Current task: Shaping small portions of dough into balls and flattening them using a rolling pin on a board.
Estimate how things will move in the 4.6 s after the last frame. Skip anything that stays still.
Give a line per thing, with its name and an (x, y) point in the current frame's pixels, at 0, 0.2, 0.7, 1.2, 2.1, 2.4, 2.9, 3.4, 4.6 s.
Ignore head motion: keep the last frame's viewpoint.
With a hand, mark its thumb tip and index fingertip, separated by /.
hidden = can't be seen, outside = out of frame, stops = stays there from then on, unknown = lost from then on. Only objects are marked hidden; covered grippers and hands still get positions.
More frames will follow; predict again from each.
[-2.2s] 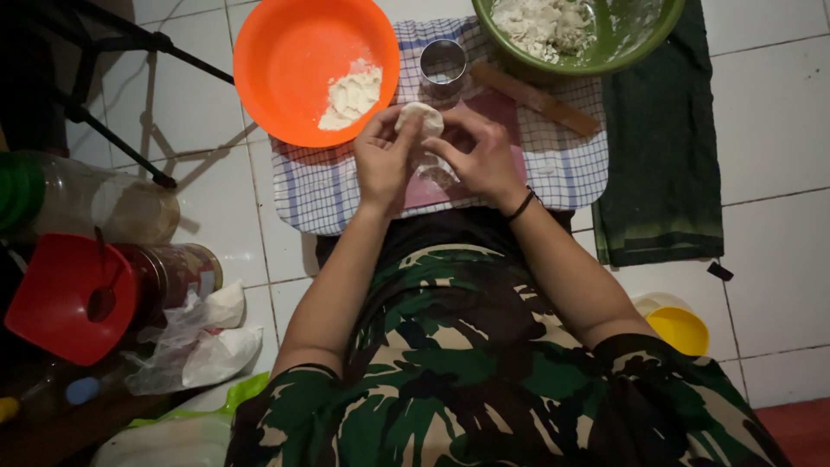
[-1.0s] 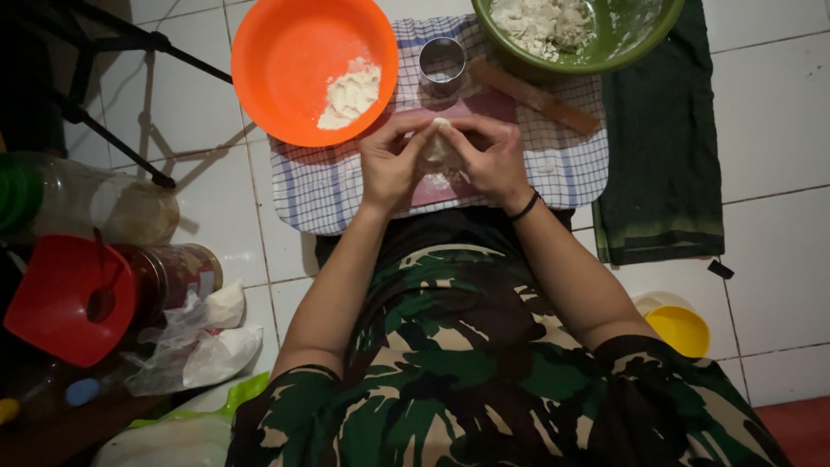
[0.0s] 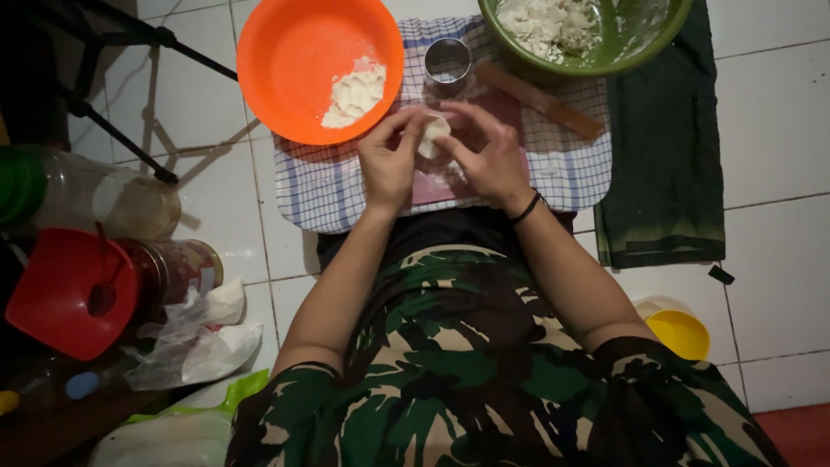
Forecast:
small piece of white dough: (433, 135) (434, 125) (434, 121) (441, 125) (434, 132) (437, 131) (437, 129) (447, 120) (444, 118)
left hand: (424, 117)/(426, 109) (416, 113)/(420, 95) (432, 117)/(426, 103) (431, 121)/(426, 103) (435, 122)/(427, 112) (437, 120)/(429, 100) (440, 125)/(427, 88) (435, 126)/(433, 117) (434, 123)/(427, 111)
right hand: (435, 137)/(441, 107) (446, 125)/(450, 104) (435, 132)/(444, 96) (443, 129)/(450, 98) (433, 137)/(440, 113) (432, 139)/(435, 114) (444, 129)/(447, 108) (446, 127)/(452, 113) (450, 126)/(453, 114)

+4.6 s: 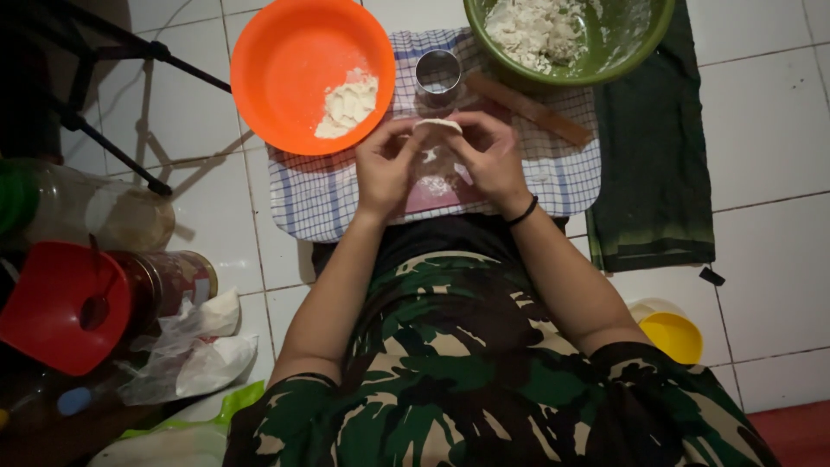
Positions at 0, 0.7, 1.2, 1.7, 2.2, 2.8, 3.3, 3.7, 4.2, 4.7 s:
small piece of white dough: (438, 127) (435, 128) (436, 123) (434, 127) (424, 131) (435, 126) (438, 130) (436, 139) (437, 153) (433, 132)
left hand: (428, 132)/(421, 120) (441, 145)/(425, 112) (429, 131)/(417, 115) (426, 126)/(418, 113) (438, 136)/(421, 109) (440, 140)/(423, 108) (419, 122)/(423, 112) (419, 137)/(410, 114) (434, 144)/(430, 130) (425, 116)/(428, 111)
right hand: (444, 134)/(447, 123) (445, 131)/(448, 121) (442, 135)/(443, 119) (443, 139)/(438, 126) (442, 139)/(437, 130) (441, 128)/(443, 130) (455, 132)/(452, 121) (464, 149)/(453, 121) (449, 147)/(449, 142) (439, 142)/(437, 122)

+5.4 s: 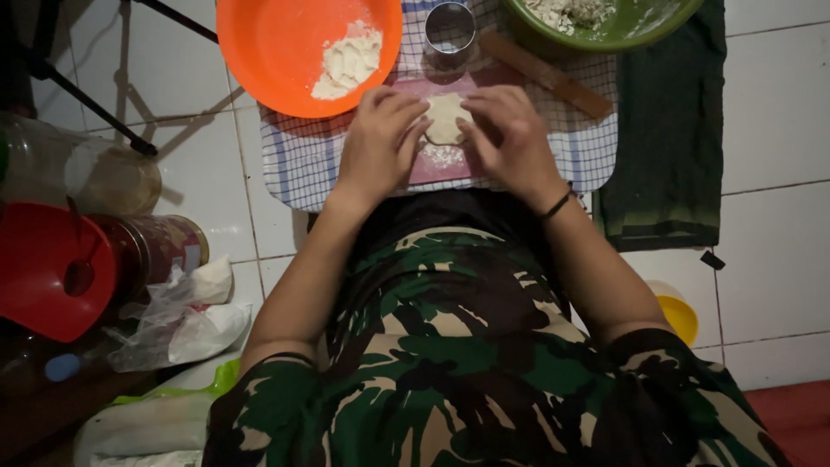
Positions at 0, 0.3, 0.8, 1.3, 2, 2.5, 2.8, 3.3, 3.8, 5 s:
small piece of white dough: (446, 119) (440, 121) (436, 120) hidden hidden (429, 134) (437, 127) (444, 124) (451, 123) (436, 118)
wooden rolling pin: (546, 75) (546, 75) (546, 75) (546, 75) (546, 75) (546, 75) (546, 75) (546, 75) (546, 75) (503, 105)
left hand: (422, 124)/(424, 106) (423, 143)/(421, 116) (423, 147)/(423, 118) (385, 153)/(387, 139) (352, 122)/(346, 83) (427, 153)/(431, 119) (424, 151)/(426, 124) (443, 156)/(449, 128) (443, 155)/(448, 123) (413, 125)/(415, 100)
right hand: (466, 126)/(463, 105) (451, 146)/(453, 122) (431, 176)/(423, 121) (381, 103)/(369, 75) (369, 122)/(349, 77) (451, 157)/(436, 119) (447, 177)/(437, 131) (458, 164)/(451, 135) (461, 163)/(449, 132) (511, 130)/(511, 108)

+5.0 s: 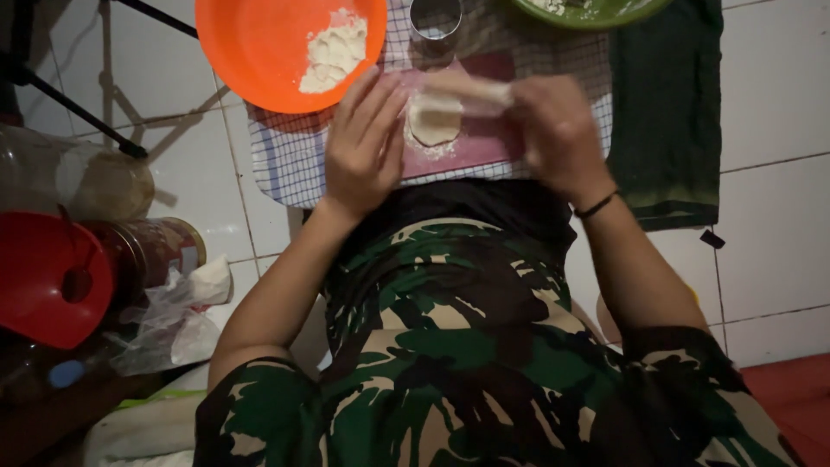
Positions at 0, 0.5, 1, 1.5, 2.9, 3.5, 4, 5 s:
wooden rolling pin: (499, 93) (441, 132) (434, 97) (436, 129) (437, 134) (436, 125) (435, 94) (444, 133)
left hand: (407, 117)/(408, 91) (428, 151)/(420, 110) (419, 110)/(415, 70) (424, 141)/(418, 101) (421, 157)/(416, 123) (421, 152)/(413, 115) (420, 95)/(411, 59) (341, 96)/(341, 78)
right hand: (509, 119)/(508, 96) (470, 140)/(451, 107) (442, 98)/(443, 61) (447, 138)/(447, 96) (453, 165)/(450, 126) (454, 153)/(457, 108) (453, 94)/(451, 54) (455, 149)/(451, 108)

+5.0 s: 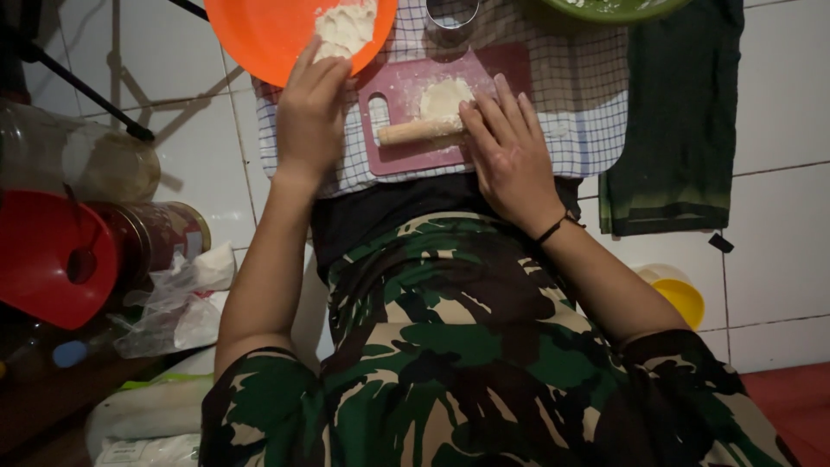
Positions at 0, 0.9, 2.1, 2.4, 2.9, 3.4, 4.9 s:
wooden rolling pin: (455, 126) (448, 81) (449, 113) (452, 81) (450, 116) (452, 120) (450, 112)
left hand: (350, 85)/(351, 66) (434, 99)/(430, 57) (439, 146)/(438, 110) (442, 82)/(436, 45) (442, 150)/(431, 110) (436, 151)/(433, 117) (439, 141)/(429, 100)
right hand: (464, 143)/(463, 101) (446, 103)/(446, 59) (455, 155)/(451, 112) (464, 92)/(456, 55) (460, 158)/(461, 113) (466, 157)/(459, 115) (458, 151)/(461, 102)

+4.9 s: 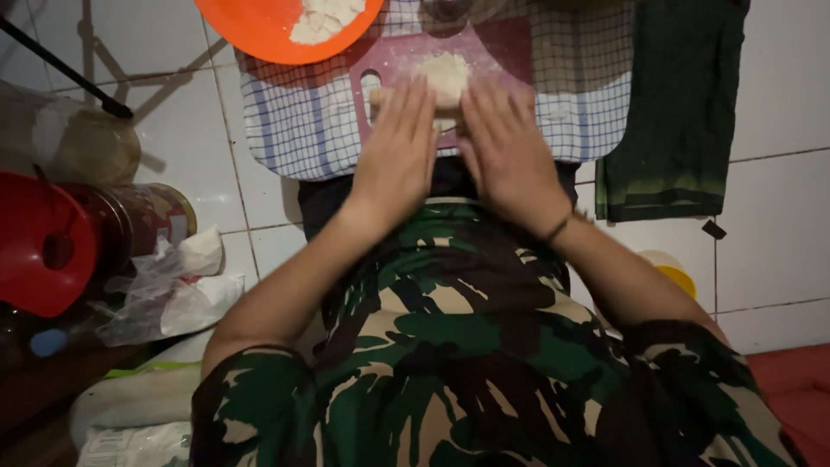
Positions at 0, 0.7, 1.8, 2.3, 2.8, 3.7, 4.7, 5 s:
small piece of white dough: (444, 82) (444, 82) (455, 95) (458, 93) (461, 93) (454, 91) stops
wooden rolling pin: (451, 100) (454, 106) (549, 43) (549, 45) (548, 44) (517, 51) (454, 76) (454, 95)
left hand: (440, 129)/(430, 87) (447, 142)/(431, 98) (457, 102)/(450, 54) (470, 129)/(466, 75) (463, 122)/(457, 88) (459, 119)/(445, 65) (444, 103)/(430, 58) (441, 128)/(429, 85)
right hand: (458, 141)/(464, 90) (459, 151)/(470, 96) (575, 85)/(583, 49) (577, 88)/(581, 46) (574, 83)/(579, 33) (546, 84)/(534, 39) (463, 94)/(474, 44) (465, 122)/(475, 72)

